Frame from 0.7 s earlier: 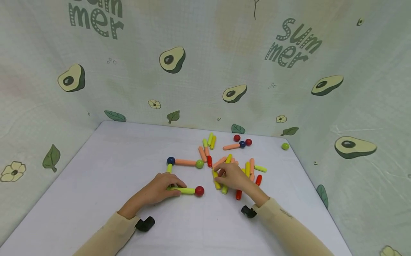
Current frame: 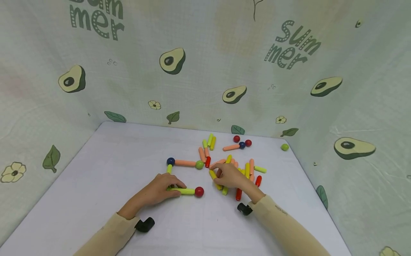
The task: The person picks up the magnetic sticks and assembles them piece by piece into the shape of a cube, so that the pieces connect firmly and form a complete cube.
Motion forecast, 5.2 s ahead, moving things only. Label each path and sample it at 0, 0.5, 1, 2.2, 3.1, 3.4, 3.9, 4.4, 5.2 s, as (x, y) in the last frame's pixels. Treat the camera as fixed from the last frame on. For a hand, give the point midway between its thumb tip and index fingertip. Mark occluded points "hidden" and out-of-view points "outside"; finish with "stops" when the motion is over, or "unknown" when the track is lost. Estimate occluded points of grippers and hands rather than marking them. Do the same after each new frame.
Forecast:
yellow magnetic stick: (215, 179) (210, 179) (204, 178) (197, 177) stops
left hand: (183, 194) (183, 194) (183, 194) (183, 194) (174, 177) (169, 161) stops
right hand: (213, 178) (208, 176) (204, 175) (198, 174) (198, 174) (197, 174) (206, 168) (210, 160) (209, 165)

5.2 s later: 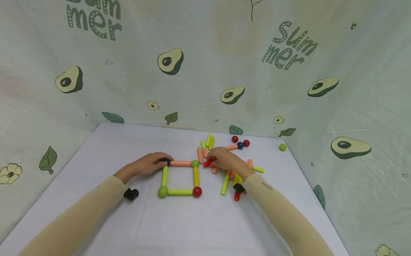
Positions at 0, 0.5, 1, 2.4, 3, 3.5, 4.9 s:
short red magnetic stick: (209, 162) (187, 166) (176, 167) stops
peach magnetic stick: (215, 170) (215, 170) (215, 170) (215, 170) (217, 168) (218, 167) (189, 175)
left hand: (169, 164) (169, 163) (169, 164) (176, 170) stops
right hand: (207, 165) (187, 170) (175, 171) (177, 171) (199, 166) (218, 168) (189, 178)

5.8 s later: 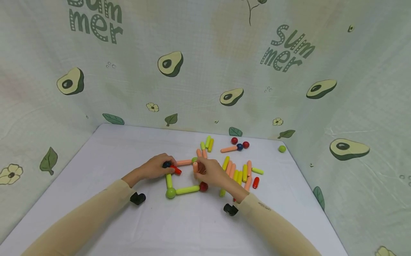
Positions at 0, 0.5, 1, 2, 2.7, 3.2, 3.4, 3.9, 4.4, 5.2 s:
peach magnetic stick: (195, 169) (203, 174) (191, 175) (183, 176) (184, 177) (184, 176) (185, 175) (181, 175) stops
yellow magnetic stick: (225, 163) (225, 163) (225, 163) (225, 163) (225, 163) (225, 163) (225, 163) (225, 163) (225, 164) (214, 168)
left hand: (175, 171) (175, 171) (175, 171) (175, 168) (171, 181) (171, 188) (169, 186) (164, 179) stops
right hand: (195, 173) (199, 176) (188, 177) (185, 180) (185, 180) (185, 180) (187, 179) (217, 166) (226, 162) (213, 168)

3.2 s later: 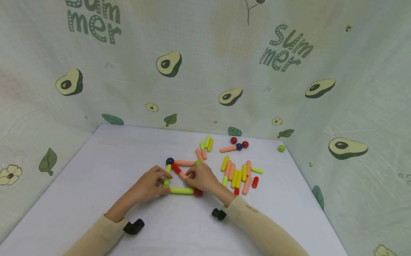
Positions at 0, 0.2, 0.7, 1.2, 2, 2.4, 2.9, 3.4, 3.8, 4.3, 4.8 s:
magnetic stick and ball frame: (182, 177) (183, 176) (181, 173) (181, 173) (181, 172) (180, 172) (179, 171) (179, 171) stops
yellow magnetic stick: (225, 164) (225, 164) (225, 164) (224, 164) (213, 168) (205, 165) (191, 173) (186, 177) (182, 178) stops
left hand: (171, 188) (168, 186) (164, 179) (163, 178) (163, 178) (162, 177) (162, 177) (162, 176) (159, 174) (168, 171) (180, 174)
right hand: (184, 180) (187, 179) (217, 166) (225, 161) (213, 167) (205, 165) (192, 174) (187, 178) (183, 178) stops

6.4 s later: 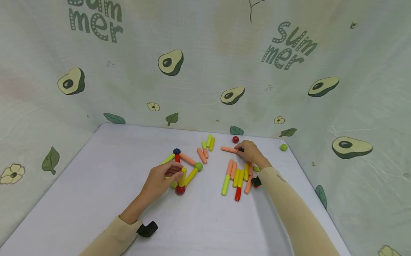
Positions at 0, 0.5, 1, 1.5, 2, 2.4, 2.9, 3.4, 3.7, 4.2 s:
blue magnetic ball: (241, 149) (240, 151) (241, 153) (232, 147) (196, 155) (183, 160) (182, 160) (179, 159) stops
left hand: (183, 173) (183, 173) (182, 173) (179, 170) (177, 168) (178, 169) (178, 169) (174, 165) stops
right hand: (238, 152) (237, 153) (238, 157) (227, 149) (193, 158) (181, 161) (180, 161) (178, 160) (179, 160) (201, 154)

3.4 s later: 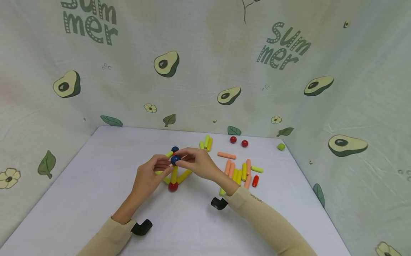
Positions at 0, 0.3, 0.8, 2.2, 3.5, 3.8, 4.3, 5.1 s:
peach magnetic stick: (227, 155) (227, 155) (227, 155) (209, 151) (185, 157) stops
left hand: (171, 166) (172, 163) (172, 165) (173, 164) (179, 162) stops
right hand: (175, 161) (176, 161) (198, 155) (211, 153) (188, 156) (188, 156) (210, 148) (244, 145)

